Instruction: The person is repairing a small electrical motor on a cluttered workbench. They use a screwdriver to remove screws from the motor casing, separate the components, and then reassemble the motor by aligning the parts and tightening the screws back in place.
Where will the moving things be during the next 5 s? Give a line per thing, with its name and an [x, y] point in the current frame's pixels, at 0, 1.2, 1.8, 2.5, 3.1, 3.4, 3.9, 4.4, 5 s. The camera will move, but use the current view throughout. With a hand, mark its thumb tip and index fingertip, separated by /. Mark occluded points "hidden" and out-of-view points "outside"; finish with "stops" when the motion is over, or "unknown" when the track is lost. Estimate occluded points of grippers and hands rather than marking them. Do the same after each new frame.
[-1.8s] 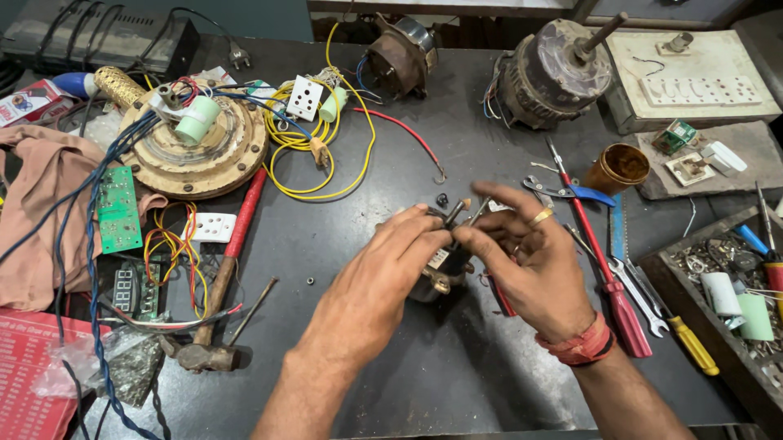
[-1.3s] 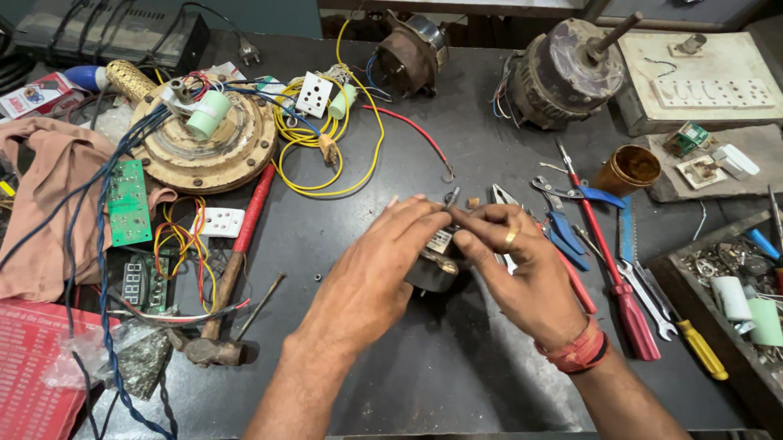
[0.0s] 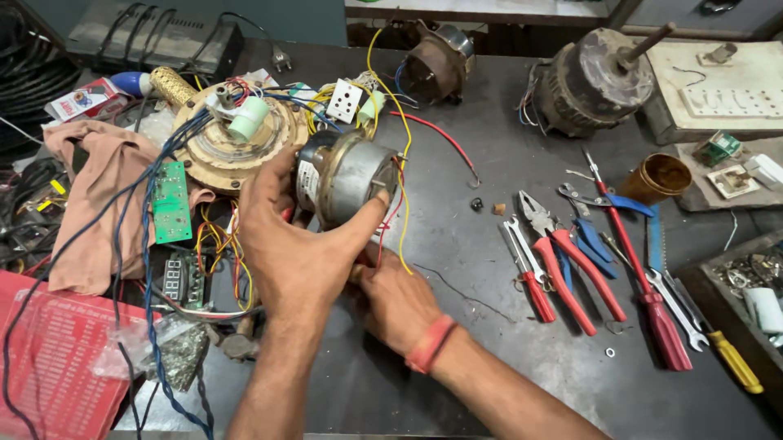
small silver and black electric motor: [346, 180] [434, 228] [439, 230] [439, 228] [436, 227] [438, 227] [440, 229] [439, 230] [444, 225]
left hand: [373, 192]/[294, 150] [466, 251]/[399, 204] [465, 256]/[407, 207] [472, 252]/[405, 206] [468, 251]/[399, 208] [470, 251]/[401, 208] [467, 258]/[407, 207] [467, 257]/[404, 201] [471, 262]/[414, 193]
right hand: [367, 302]/[344, 271] [485, 261]/[489, 236] [488, 250]/[485, 239] [481, 253]/[476, 245] [484, 255]/[478, 243] [481, 255]/[475, 244] [483, 253]/[477, 253] [482, 252]/[477, 243] [501, 243]/[493, 238]

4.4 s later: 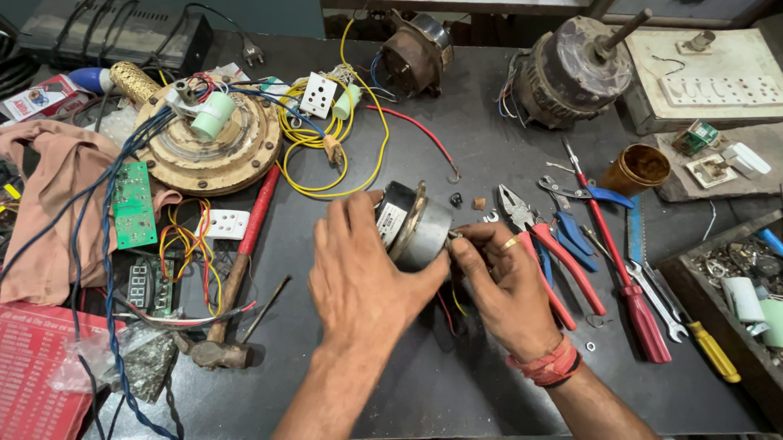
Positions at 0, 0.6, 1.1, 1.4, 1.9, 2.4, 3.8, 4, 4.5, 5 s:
small silver and black electric motor: [412, 226] [417, 221] [421, 224] [421, 223] [424, 227] [423, 226] [425, 228] [428, 231] stops
left hand: [442, 253]/[375, 198] [446, 259]/[385, 189] [443, 264]/[386, 195] [445, 262]/[387, 193] [445, 268]/[391, 195] [442, 267]/[390, 195] [443, 268]/[393, 193] [443, 270]/[398, 194] [446, 266]/[397, 194] [438, 276]/[402, 198]
right hand: [459, 247]/[455, 239] [479, 238]/[471, 233] [475, 236]/[464, 232] [473, 236]/[462, 236] [479, 226]/[466, 252] [477, 234]/[467, 237] [479, 231]/[464, 245] [497, 221]/[462, 260] [524, 217]/[461, 265] [543, 207]/[473, 248]

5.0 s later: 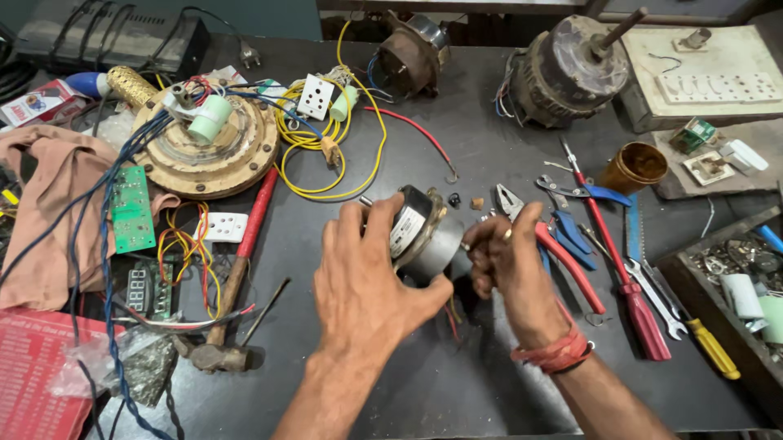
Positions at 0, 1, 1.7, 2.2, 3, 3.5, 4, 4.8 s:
small silver and black electric motor: [425, 235] [426, 235] [426, 235] [426, 235] [418, 232] [399, 234] [413, 243] [411, 244]
small silver open-end wrench: [496, 224] [496, 224] [496, 224] [496, 224] [496, 224] [496, 224] [498, 251] [488, 235]
short red-handled screwdriver: hidden hidden hidden hidden [493, 250] [493, 250] [481, 268] [513, 296]
red-handled combination pliers: [541, 236] [541, 236] [541, 236] [541, 236] [541, 236] [520, 215] [522, 226] [532, 243]
left hand: [435, 277]/[398, 200] [434, 276]/[396, 198] [436, 275]/[398, 195] [435, 278]/[402, 199] [437, 274]/[391, 194] [424, 256]/[366, 200] [427, 261]/[379, 212] [428, 261]/[379, 213]
right hand: [538, 207]/[470, 248] [522, 220]/[460, 266] [476, 230]/[467, 268] [473, 232]/[470, 270] [501, 226]/[499, 234] [510, 264]/[512, 240] [494, 275]/[515, 257] [509, 239]/[496, 229]

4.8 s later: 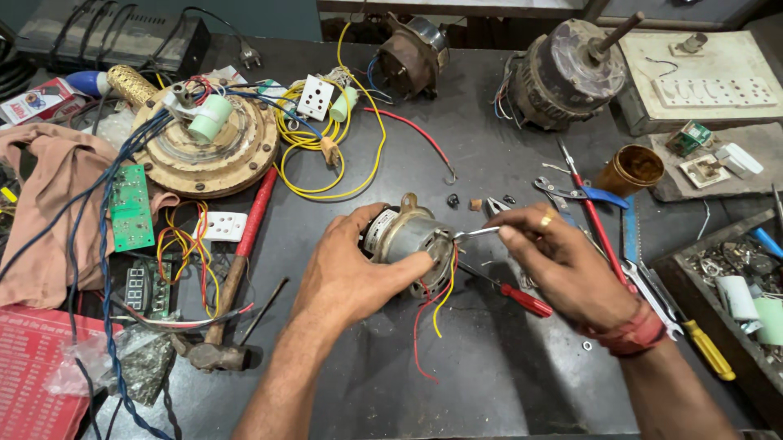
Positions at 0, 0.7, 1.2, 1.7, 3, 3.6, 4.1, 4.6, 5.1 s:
small silver open-end wrench: [482, 231] [467, 225] [468, 232] [455, 260] hidden [534, 207] [481, 241] [479, 235] [474, 239]
left hand: [425, 261]/[377, 212] [430, 271]/[379, 209] [431, 272]/[384, 208] [435, 274]/[382, 208] [442, 277]/[396, 211] [425, 270]/[382, 212] [403, 250]/[364, 213] [410, 240]/[373, 219] [411, 251]/[368, 222]
right hand: [505, 239]/[493, 229] [492, 226]/[476, 213] [490, 232]/[481, 233] [470, 281]/[463, 302] [503, 218]/[511, 245] [571, 209]/[556, 232] [504, 235]/[501, 249] [496, 228]/[492, 239] [492, 238]/[490, 251]

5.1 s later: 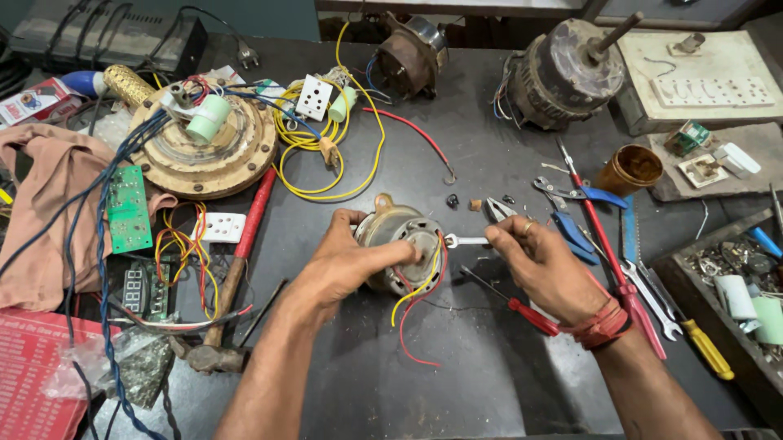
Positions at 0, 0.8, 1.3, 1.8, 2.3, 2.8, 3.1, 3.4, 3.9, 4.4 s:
small silver open-end wrench: [475, 241] [460, 265] [438, 247] [475, 241] [436, 277] [469, 217] [479, 242] [489, 231] [490, 255] [462, 238]
left hand: [411, 252]/[368, 223] [415, 246]/[365, 219] [416, 240]/[364, 217] [416, 245]/[361, 220] [417, 242]/[361, 218] [426, 247]/[364, 217] [421, 241]/[364, 219] [422, 229]/[376, 209] [429, 221]/[391, 208] [434, 227]/[393, 205]
right hand: [492, 239]/[490, 252] [468, 297]/[470, 290] [426, 261]/[423, 247] [494, 226]/[494, 253] [415, 316]/[417, 290] [467, 163]/[477, 187] [504, 236]/[503, 256] [524, 266]/[508, 265] [519, 263]/[513, 253] [489, 222]/[473, 222]

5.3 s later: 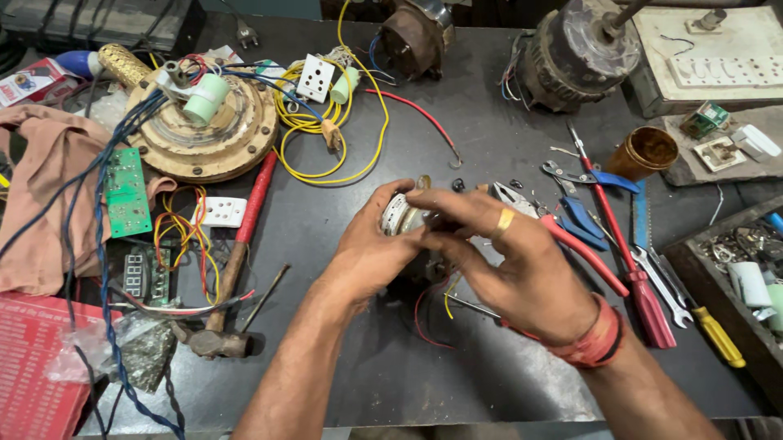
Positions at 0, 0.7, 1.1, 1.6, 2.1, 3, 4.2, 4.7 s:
small silver open-end wrench: hidden [450, 235] [456, 254] [437, 274] [386, 305] hidden [486, 273] [486, 273]
red-handled combination pliers: [542, 224] [542, 224] [542, 224] [542, 224] [542, 224] [542, 224] [542, 224] [627, 192]
left hand: [435, 227]/[414, 184] [442, 223]/[416, 189] [441, 209]/[410, 188] [442, 208]/[401, 187] [459, 222]/[404, 184] [463, 222]/[405, 186] [411, 201]/[369, 192] [408, 202]/[367, 192]
right hand: [433, 250]/[418, 196] [462, 222]/[471, 181] [478, 248]/[487, 251] [425, 314]/[440, 300] [391, 331]/[390, 302] [489, 261]/[483, 278] [540, 267]/[571, 211] [614, 226]/[651, 201]

